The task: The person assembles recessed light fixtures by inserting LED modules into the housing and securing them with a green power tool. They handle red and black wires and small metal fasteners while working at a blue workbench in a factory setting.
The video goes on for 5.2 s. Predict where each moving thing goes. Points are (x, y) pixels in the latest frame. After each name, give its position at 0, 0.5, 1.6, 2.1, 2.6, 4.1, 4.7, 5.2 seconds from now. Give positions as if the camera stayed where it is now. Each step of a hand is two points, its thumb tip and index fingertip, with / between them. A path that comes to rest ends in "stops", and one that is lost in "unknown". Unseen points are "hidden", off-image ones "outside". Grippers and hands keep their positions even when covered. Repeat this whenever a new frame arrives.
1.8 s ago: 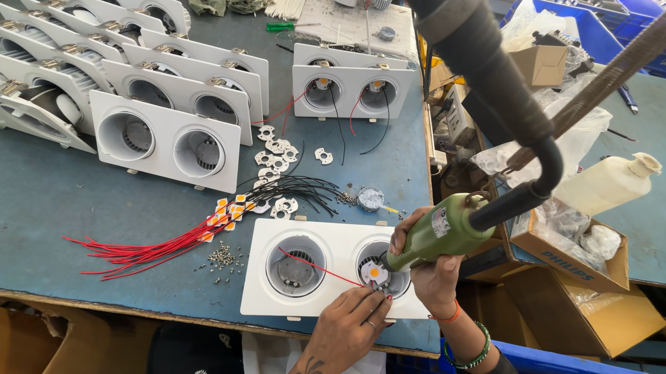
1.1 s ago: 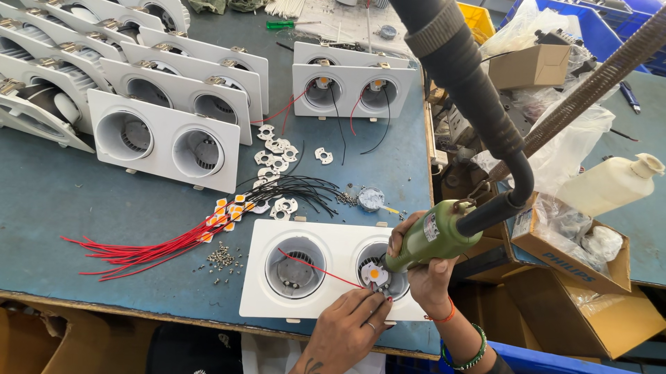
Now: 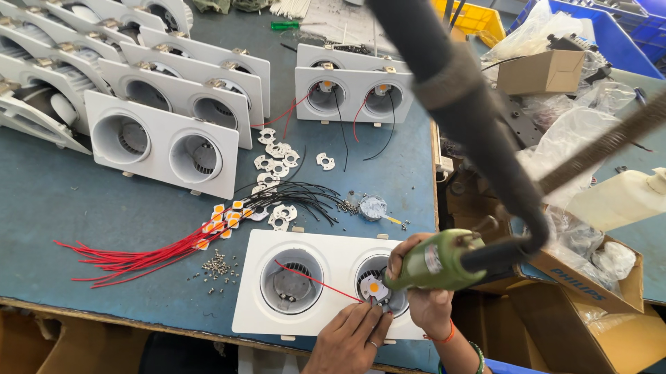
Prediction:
green electric screwdriver: (434, 263) (444, 270) (513, 258) (491, 234) (454, 247) (429, 224) stops
white plastic LED holder ring: (326, 161) (326, 161) (326, 161) (326, 161) (326, 161) (333, 165) (382, 147) (491, 246)
LED chip with red and black wires: hidden hidden hidden hidden hidden hidden (226, 217) (152, 246)
left hand: (380, 332)/(386, 311) (380, 333)/(386, 312) (181, 325)/(177, 314) (209, 281)/(207, 273) (233, 220)/(231, 217) (216, 232)/(211, 228) (224, 222)/(232, 209) (204, 216)/(209, 203)
right hand: (440, 293)/(410, 248) (450, 300)/(414, 257) (497, 239)/(515, 223) (493, 220)/(500, 189) (434, 253)/(468, 184) (333, 177)/(328, 156) (381, 160)/(385, 145) (496, 261)/(507, 237)

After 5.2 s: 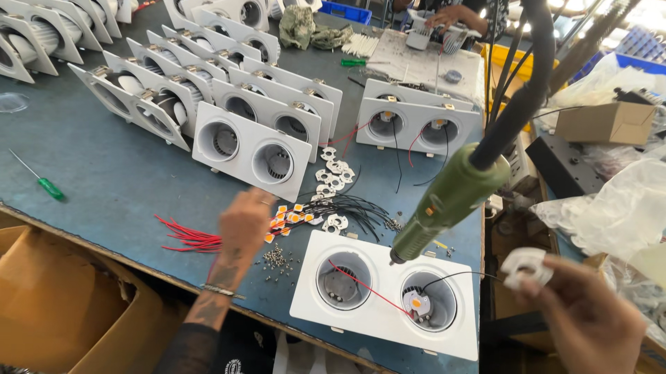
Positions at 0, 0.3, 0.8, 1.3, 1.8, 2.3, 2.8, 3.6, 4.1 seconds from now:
white plastic LED holder ring: (526, 268) (410, 322) (353, 335) (371, 339) (385, 349) (381, 347) (382, 342) (310, 340) hidden
LED chip with red and black wires: (223, 228) (174, 239) (353, 340) (371, 343) (383, 350) (380, 352) (380, 345) (308, 341) hidden
left hand: (264, 210)/(270, 200) (174, 250)/(176, 242) (347, 347)/(340, 336) (364, 351)/(361, 335) (371, 352)/(378, 330) (372, 359)/(378, 328) (371, 352)/(374, 337) (326, 321)/(325, 311) (389, 318)/(391, 309)
right hand: (531, 285)/(543, 263) (420, 336)/(418, 310) (369, 343)/(367, 333) (386, 350)/(390, 337) (398, 354)/(403, 349) (389, 354)/(391, 334) (391, 347)/(392, 334) (500, 238)/(499, 227) (442, 255)/(433, 239)

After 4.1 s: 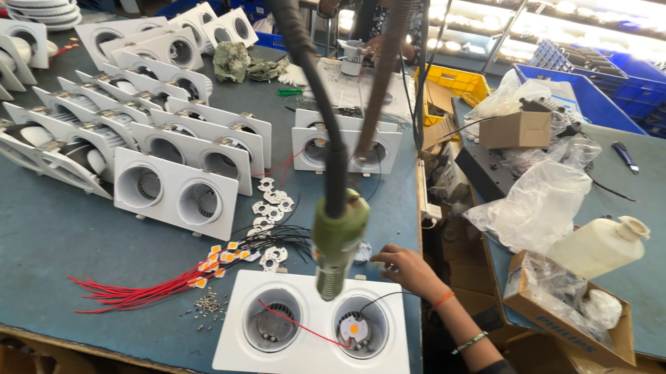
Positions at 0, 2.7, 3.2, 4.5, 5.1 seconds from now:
small thermal paste applicator stick: (377, 264) (393, 242) (440, 264) (364, 349) (360, 347)
right hand: (381, 276)/(372, 261) (398, 242)/(394, 239) (461, 273)/(453, 267) (382, 369)/(376, 354) (379, 363)/(374, 352)

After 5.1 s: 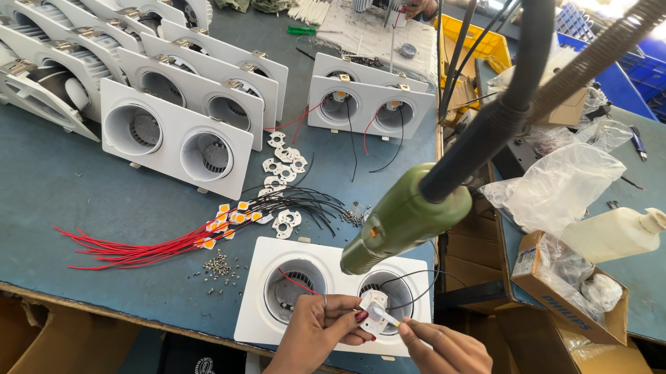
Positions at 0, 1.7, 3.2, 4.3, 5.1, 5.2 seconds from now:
white plastic LED holder ring: (374, 311) hidden (315, 342) (299, 298) (305, 294) (305, 293)
LED chip with red and black wires: (374, 311) hidden (316, 342) (299, 298) (305, 292) (305, 291)
right hand: (406, 333)/(402, 323) (436, 235)/(430, 227) (332, 346)/(330, 347) (338, 310)/(308, 298) (332, 317)/(318, 288) (330, 319)/(318, 288)

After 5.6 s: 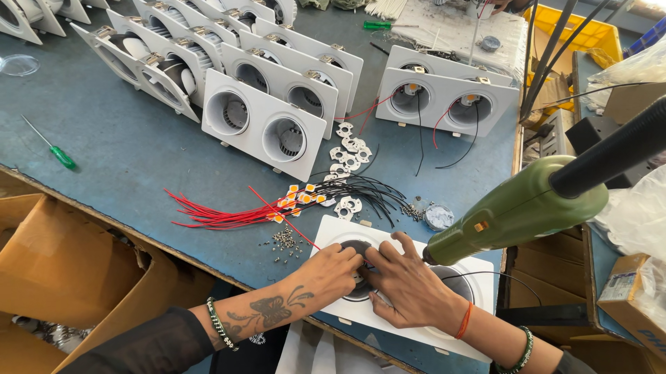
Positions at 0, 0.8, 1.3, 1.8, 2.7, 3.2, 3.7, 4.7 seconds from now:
left hand: (338, 285)/(334, 285) (343, 298)/(341, 285) (355, 329)/(339, 284) stops
right hand: (374, 301)/(372, 277) (374, 297)/(375, 279) (373, 296)/(369, 274) (391, 298)/(374, 274) (354, 316)/(362, 280) (353, 303)/(360, 284) (448, 316)/(434, 316) (468, 272)/(467, 264)

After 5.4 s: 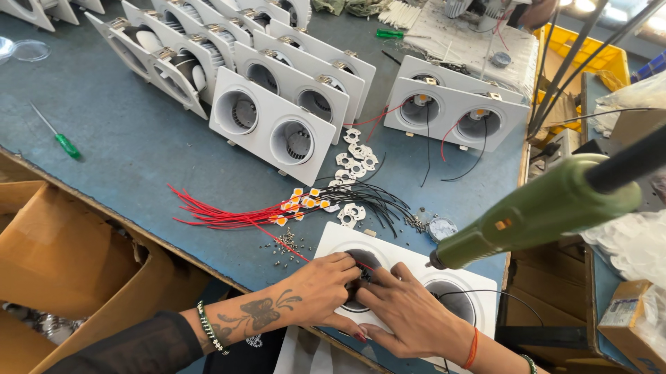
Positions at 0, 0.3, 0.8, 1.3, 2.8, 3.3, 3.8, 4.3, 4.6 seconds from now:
left hand: (354, 339)/(335, 293) (353, 341)/(330, 295) (352, 339)/(331, 294) (353, 345)/(328, 293) (360, 343)/(335, 296) (360, 342)/(337, 293) (343, 327)/(335, 289) (350, 328)/(331, 292) (357, 337)/(335, 296)
right hand: (370, 332)/(371, 308) (373, 333)/(370, 308) (365, 331)/(369, 308) (415, 321)/(389, 303) (490, 326)/(468, 312) (518, 256)/(515, 247) (491, 259)/(488, 251) (486, 254)/(486, 251) (518, 253)/(526, 240)

